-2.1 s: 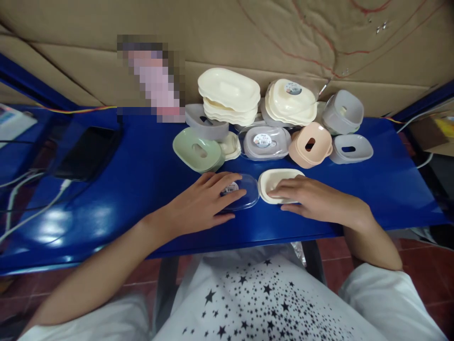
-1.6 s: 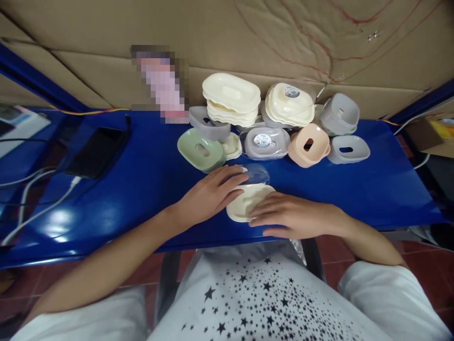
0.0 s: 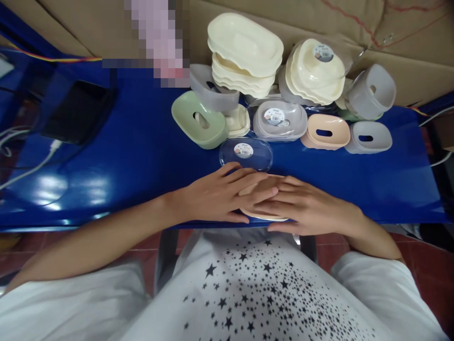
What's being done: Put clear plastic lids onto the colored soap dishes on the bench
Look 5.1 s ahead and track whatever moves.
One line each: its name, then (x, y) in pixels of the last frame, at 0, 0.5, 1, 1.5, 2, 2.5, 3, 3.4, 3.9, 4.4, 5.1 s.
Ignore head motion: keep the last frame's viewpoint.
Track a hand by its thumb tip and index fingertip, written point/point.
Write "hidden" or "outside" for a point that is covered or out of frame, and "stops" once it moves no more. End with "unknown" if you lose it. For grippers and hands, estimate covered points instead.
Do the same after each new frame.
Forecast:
clear plastic lid with sticker: (245, 154) (245, 154) (246, 155) (276, 159) (256, 174) (252, 171) (247, 172) (141, 162) (99, 144) stops
cream soap dish base: (264, 212) (271, 199) (266, 204) (257, 194) (250, 179) (211, 174) (173, 170) (142, 166) (116, 150) stops
peach soap dish: (267, 195) (274, 198) (268, 204) (259, 194) (256, 178) (252, 175) (247, 176) (145, 165) (110, 149) stops
green soap dish: (199, 120) (199, 120) (199, 120) (199, 120) (199, 120) (199, 120) (199, 120) (199, 120) (199, 120) (241, 182) (243, 190)
cream soap dish base: (238, 121) (238, 121) (238, 121) (238, 121) (238, 121) (238, 121) (238, 121) (238, 121) (238, 121) (227, 121) (223, 148)
left hand: (250, 216)/(275, 194) (250, 207)/(257, 208) (252, 229)/(252, 215) (249, 213)/(243, 206) (246, 197)/(269, 182) (246, 199)/(261, 162) (241, 196)/(257, 167) (139, 186)/(133, 153) (190, 147)/(208, 139) (240, 157)/(241, 149) (218, 164)/(224, 143)
right hand: (270, 224)/(254, 209) (292, 203)/(280, 184) (273, 177)/(257, 164) (283, 179)/(278, 160) (277, 199)/(255, 181) (273, 193)/(251, 180) (268, 196)/(248, 177) (266, 186)/(253, 172) (264, 185)/(253, 172) (257, 206)/(250, 178) (258, 213)/(249, 203)

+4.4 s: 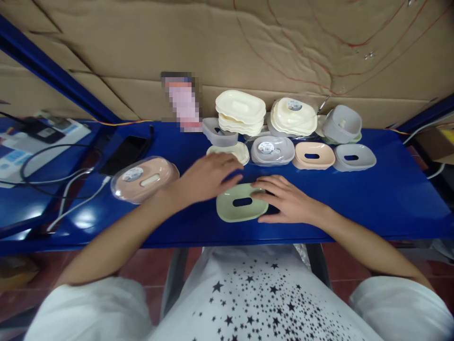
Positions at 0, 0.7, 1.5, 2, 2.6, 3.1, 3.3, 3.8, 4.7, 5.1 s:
green soap dish: (242, 202) (243, 207) (245, 185) (246, 189) (236, 187) (240, 188) (238, 189) (237, 189) (203, 170) (203, 170)
cream soap dish base: (231, 153) (228, 175) (245, 186) (246, 191) (237, 187) (240, 188) hidden hidden (206, 172) (206, 172)
clear plastic lid with sticker: (269, 148) (269, 148) (269, 148) (268, 149) (266, 153) (243, 184) (241, 184) (240, 185) (204, 166) (204, 166)
grey soap dish: (273, 152) (273, 152) (273, 152) (273, 152) (273, 152) (273, 152) (273, 152) (273, 152) (257, 195) (256, 198)
left hand: (240, 181)/(242, 175) (223, 187)/(228, 171) (240, 210)/(245, 164) (241, 213)/(247, 173) (232, 205)/(234, 159) (237, 207)/(245, 159) (237, 207)/(246, 160) (237, 208)/(246, 168) (238, 211)/(243, 195) (240, 212)/(241, 197)
right hand: (258, 223)/(251, 198) (258, 229)/(249, 220) (255, 207)/(246, 197) (281, 167)/(274, 153) (273, 174)/(275, 149) (264, 202)/(250, 182) (261, 204)/(247, 184) (257, 207)/(243, 187) (271, 193)/(260, 182) (284, 165)/(278, 160)

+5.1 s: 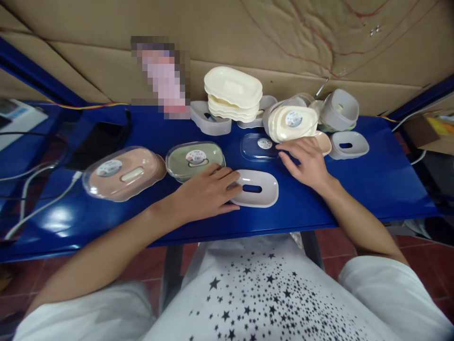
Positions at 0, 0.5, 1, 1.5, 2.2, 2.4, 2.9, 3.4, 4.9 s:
grey soap dish: (253, 189) (252, 190) (254, 192) (251, 171) (245, 154) (245, 182) (237, 186) (242, 182) (249, 188)
clear plastic lid with sticker: (261, 147) (261, 147) (261, 147) (261, 147) (261, 147) (261, 147) (261, 147) (261, 147) (252, 150)
cream soap dish base: (294, 122) (301, 133) (311, 141) (290, 159) (240, 190) (240, 190) (235, 187) (240, 182) (248, 189)
cream soap dish base: (291, 131) (298, 140) (299, 141) (289, 165) (295, 160) (294, 158) (293, 162) (290, 162) (307, 161)
clear plastic lid with sticker: (293, 118) (300, 128) (307, 137) (317, 150) stops
left hand: (237, 204)/(237, 188) (236, 207)/(236, 191) (237, 209)/(237, 196) (239, 191)/(239, 181) (232, 181)/(231, 169) (237, 202)/(231, 199) (218, 208)/(232, 194) (225, 203)/(231, 192) (242, 209)/(241, 199)
right hand: (282, 154)/(275, 148) (286, 155)/(297, 113) (304, 145)/(303, 133) (287, 178)/(274, 164) (268, 206)/(257, 195) (273, 191)/(265, 177) (263, 196)/(243, 197) (291, 178)/(283, 154) (267, 172)/(255, 158)

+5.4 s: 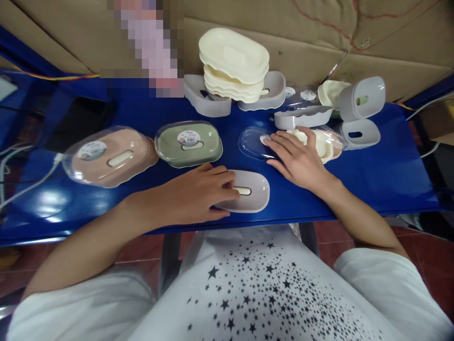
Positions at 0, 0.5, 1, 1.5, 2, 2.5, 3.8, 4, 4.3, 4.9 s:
grey soap dish: (242, 191) (241, 178) (243, 174) (245, 173) (247, 172) (245, 167) (173, 178) stops
clear plastic lid with sticker: (260, 143) (266, 137) (264, 140) (261, 144) (249, 167) (245, 162) (172, 173) stops
cream soap dish base: (242, 191) (240, 178) (242, 174) (245, 173) (244, 170) hidden (182, 177) stops
cream soap dish base: (312, 146) (312, 146) (312, 146) (312, 146) (312, 146) (312, 146) (247, 172) (254, 175) (251, 177) (249, 169)
peach soap dish: (336, 145) (336, 145) (336, 145) (336, 145) (336, 145) (336, 145) (336, 145) (324, 147) (316, 147) (284, 148)
clear plastic lid with sticker: (332, 138) (332, 138) (332, 138) (332, 138) (332, 138) (332, 138) (343, 137) (344, 137) (331, 141) (316, 139)
left hand: (228, 209)/(238, 199) (225, 194)/(229, 191) (222, 187)/(235, 180) (222, 182)/(246, 166) (226, 181)/(248, 160) (238, 182)/(246, 154) (236, 209)/(254, 197) (247, 197)/(265, 190) (245, 199)/(270, 190) (244, 189)/(255, 176)
right hand: (271, 160)/(261, 140) (269, 163)/(263, 138) (273, 157)/(266, 136) (280, 155)/(267, 139) (261, 195)/(249, 172) (256, 186)/(241, 164) (304, 150)/(291, 145) (329, 138)/(333, 131) (318, 141)/(310, 134) (287, 166)/(278, 155)

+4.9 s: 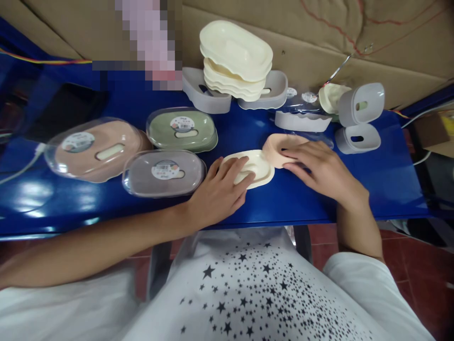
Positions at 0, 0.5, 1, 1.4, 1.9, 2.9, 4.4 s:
cream soap dish base: (248, 170) (253, 184) (257, 171) (257, 171) (262, 189) (263, 184) (260, 176)
peach soap dish: (285, 151) (258, 166) (258, 170) (258, 171) (264, 190) (260, 184) (266, 181)
clear plastic lid with sticker: (317, 142) (317, 142) (305, 152) (303, 149) (287, 154) (261, 179) (263, 173)
grey soap dish: (303, 120) (303, 120) (303, 120) (303, 120) (303, 120) (303, 120) (290, 138)
left hand: (241, 189)/(253, 177) (252, 194)/(256, 160) (246, 190)/(255, 172) (245, 190)/(255, 171) (248, 206)/(262, 182) (255, 205)/(263, 159) (249, 192)/(259, 177)
right hand: (286, 168)/(277, 156) (261, 191)/(239, 187) (304, 151)/(299, 146) (302, 158)/(305, 143) (286, 172)/(288, 153) (278, 201)/(257, 180) (296, 153)/(287, 153)

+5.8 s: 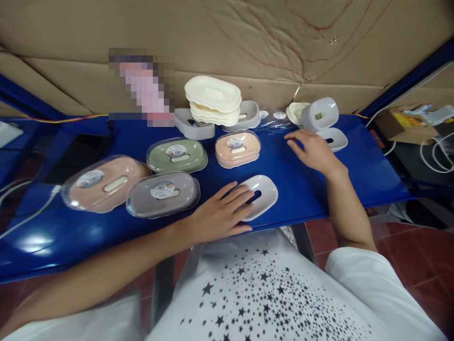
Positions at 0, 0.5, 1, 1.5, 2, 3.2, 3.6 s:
grey soap dish: (254, 197) (250, 192) (244, 174) (242, 169) (254, 185) (252, 185) (251, 187)
cream soap dish base: (297, 113) (297, 116) (277, 148) (263, 185) (258, 202) (251, 185) (250, 188)
clear plastic lid with sticker: (279, 118) (279, 118) (279, 118) (279, 118) (279, 118) (300, 107) (268, 182)
left hand: (250, 226)/(253, 208) (246, 213)/(248, 202) (241, 196)/(240, 189) (235, 192)/(238, 186) (246, 208)/(248, 199) (242, 204)/(248, 197) (243, 204)/(244, 194)
right hand: (289, 142)/(282, 137) (287, 134)/(290, 116) (275, 163)/(270, 148) (275, 169)/(266, 162) (275, 194)/(257, 176) (308, 115)/(307, 115) (267, 166)/(258, 156)

